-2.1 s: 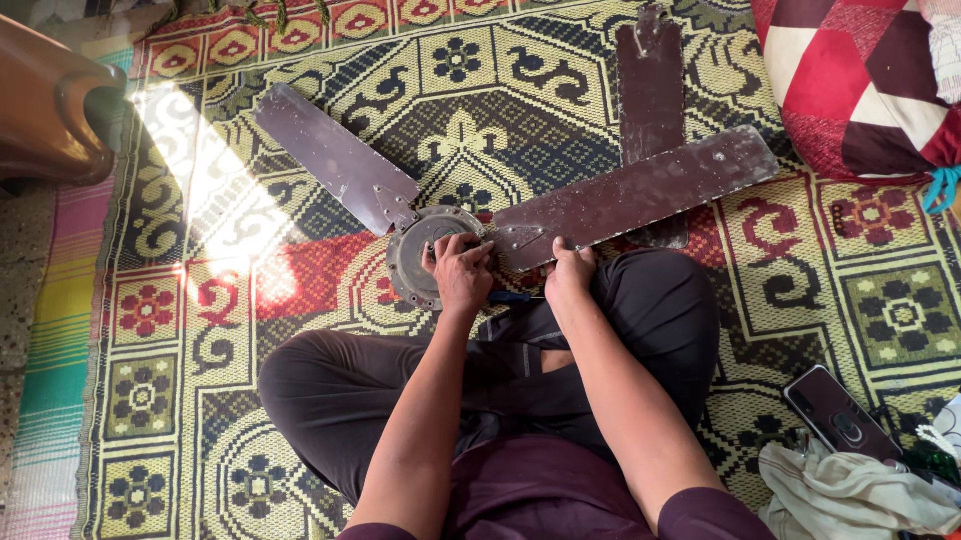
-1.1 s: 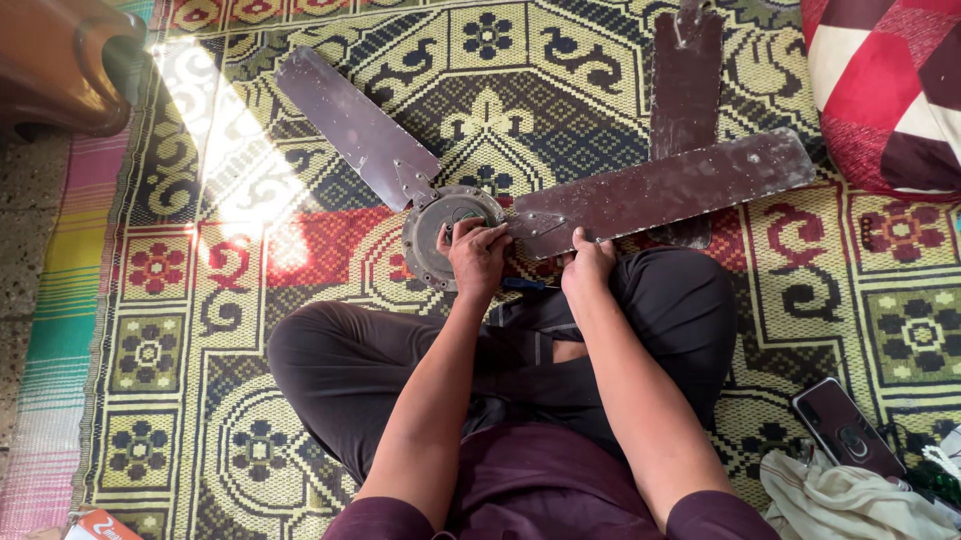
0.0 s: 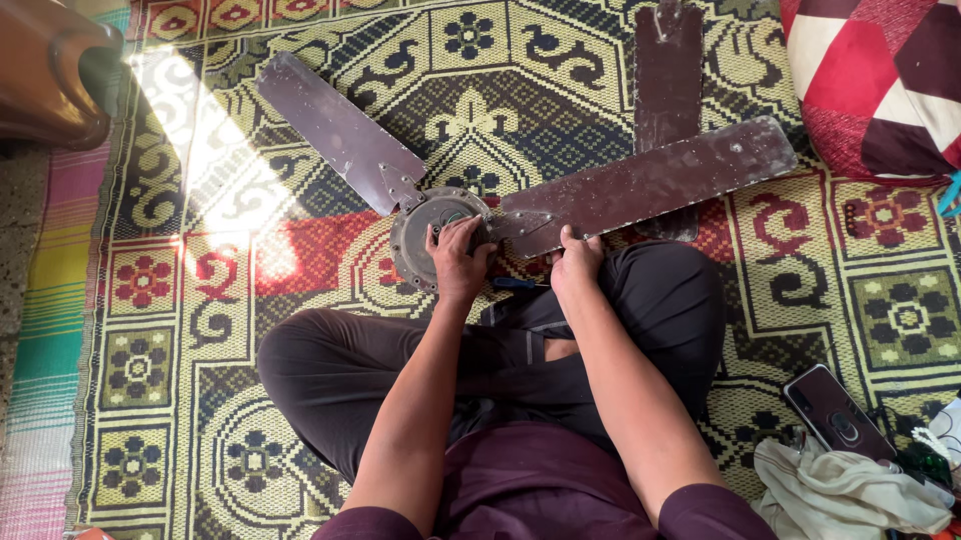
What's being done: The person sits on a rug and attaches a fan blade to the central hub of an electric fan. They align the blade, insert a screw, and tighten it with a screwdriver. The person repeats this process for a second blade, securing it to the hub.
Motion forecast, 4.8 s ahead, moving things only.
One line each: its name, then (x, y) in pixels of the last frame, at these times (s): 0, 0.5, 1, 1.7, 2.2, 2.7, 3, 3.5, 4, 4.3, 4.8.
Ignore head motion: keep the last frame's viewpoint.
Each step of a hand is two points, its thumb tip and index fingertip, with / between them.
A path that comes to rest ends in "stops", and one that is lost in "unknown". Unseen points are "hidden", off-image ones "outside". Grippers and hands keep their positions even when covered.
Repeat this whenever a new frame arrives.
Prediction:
left hand: (495, 246)/(480, 219) (496, 240)/(491, 235) (493, 238)/(492, 232) (491, 243)/(496, 233) (491, 242)/(495, 231) (497, 241)/(498, 233) (496, 241)/(497, 233) (494, 241)/(495, 235) (490, 242)/(499, 233) (491, 242)/(497, 232) (510, 246)/(490, 231)

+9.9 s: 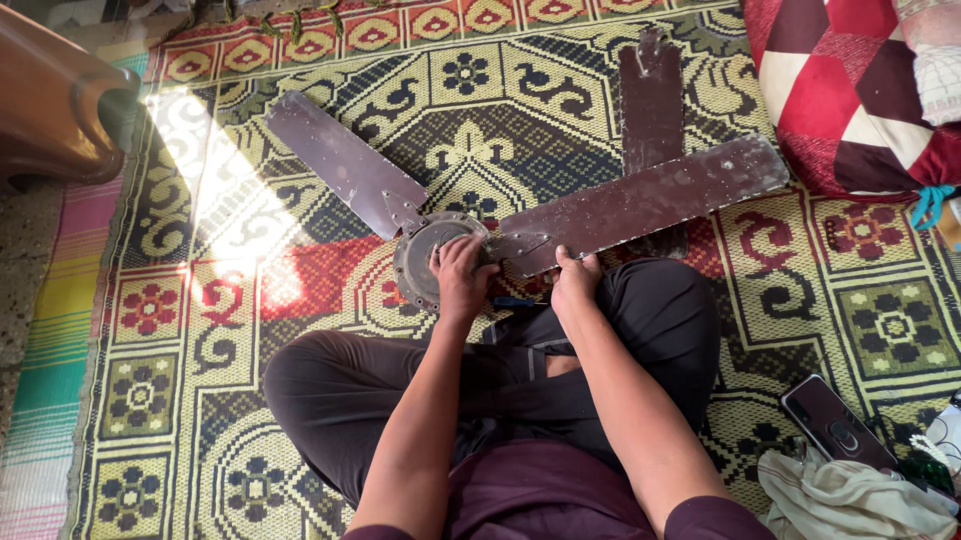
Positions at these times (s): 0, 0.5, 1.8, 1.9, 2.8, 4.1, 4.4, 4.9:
maroon fan blade: (638, 206) (642, 208) (645, 211) (645, 211) (649, 216) (644, 224) (645, 224) (632, 235)
left hand: (493, 266)/(483, 240) (487, 274)/(474, 230) (484, 285)/(495, 251) (485, 285)/(492, 259) (477, 316)/(498, 255) stops
right hand: (559, 247)/(570, 236) (561, 250)/(573, 241) (566, 257)/(578, 246) (566, 256)/(577, 245) (570, 263)/(581, 251) (568, 269)/(585, 255) (568, 271)/(585, 259) (527, 288)/(531, 274)

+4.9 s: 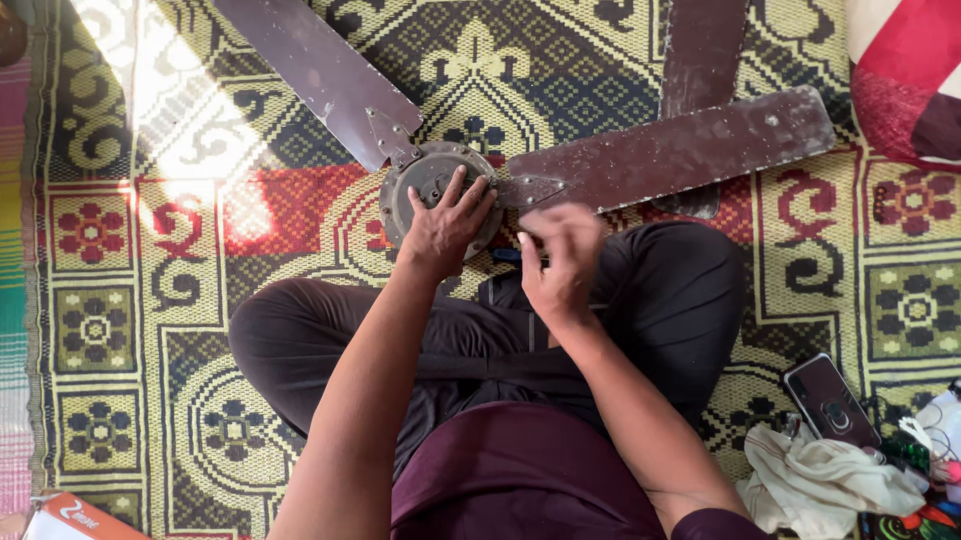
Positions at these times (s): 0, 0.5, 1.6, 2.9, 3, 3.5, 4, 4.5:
left hand: (460, 257)/(493, 191) (461, 261)/(497, 192) (463, 272)/(497, 199) (470, 276)/(504, 219) stops
right hand: (529, 235)/(536, 221) (500, 216)/(514, 205) (502, 218)/(512, 212) (509, 223)/(509, 222) (504, 224)/(507, 218) (508, 224)/(515, 217) (519, 221)/(517, 209) (511, 221)/(504, 211)

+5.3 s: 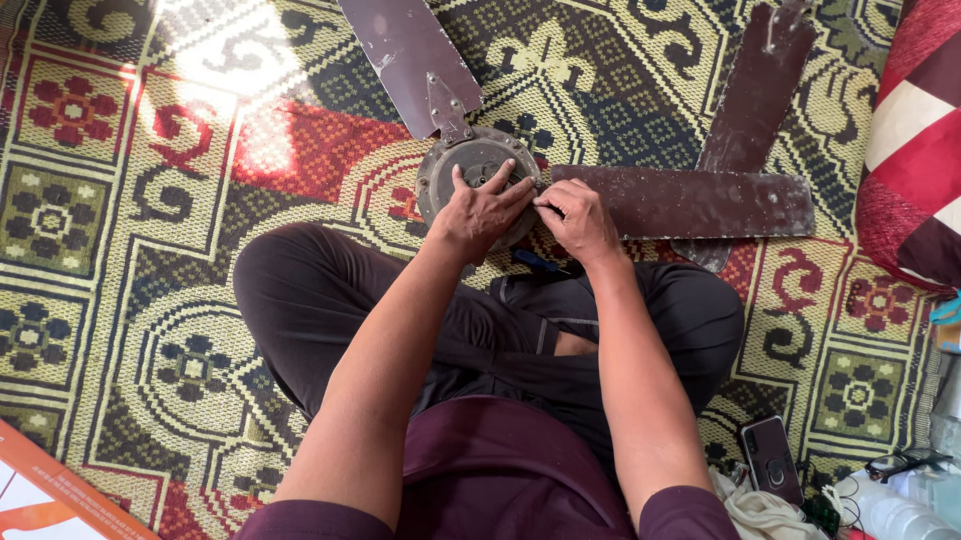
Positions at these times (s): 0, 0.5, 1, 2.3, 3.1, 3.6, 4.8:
right hand: (537, 206)/(540, 202) (537, 208)/(548, 201) (536, 207)/(541, 202) (537, 205)/(547, 200) (540, 208)/(552, 207) (538, 200)/(552, 195) (540, 242)/(536, 242)

